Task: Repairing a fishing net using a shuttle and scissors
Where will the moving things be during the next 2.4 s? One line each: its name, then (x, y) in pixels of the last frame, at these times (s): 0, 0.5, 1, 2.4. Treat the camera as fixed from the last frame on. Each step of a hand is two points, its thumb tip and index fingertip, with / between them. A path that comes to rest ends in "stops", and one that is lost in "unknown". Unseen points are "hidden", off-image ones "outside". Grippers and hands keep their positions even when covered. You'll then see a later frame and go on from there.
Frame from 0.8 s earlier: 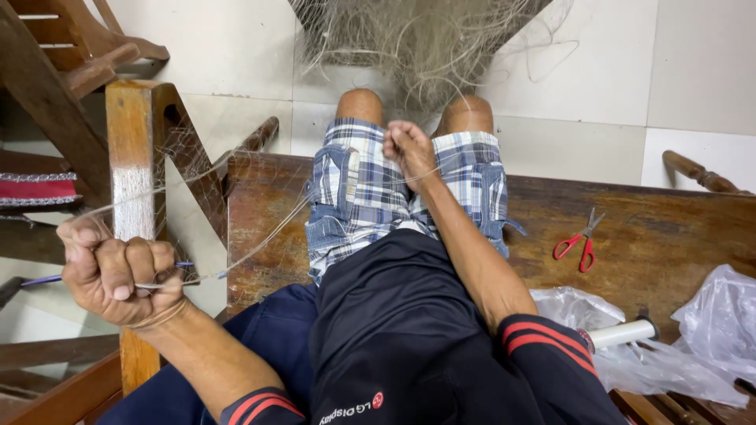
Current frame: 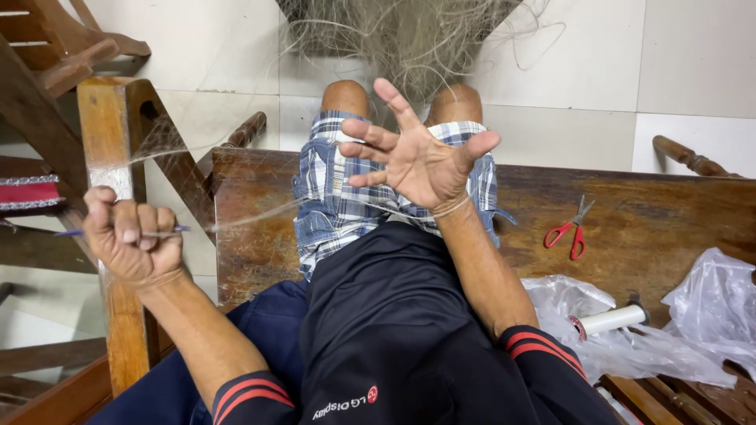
blue netting shuttle: (123, 231) (165, 212) (210, 207) (260, 141)
translucent nylon fishing net: (408, 45) (409, 49) (412, 55) (401, 69)
left hand: (96, 199)/(105, 200) (152, 181)/(159, 187) (209, 178)/(209, 182) (269, 123)/(273, 126)
right hand: (496, 137)/(377, 82) (525, 124)/(396, 80) (557, 129)/(432, 73) (560, 126)/(421, 71)

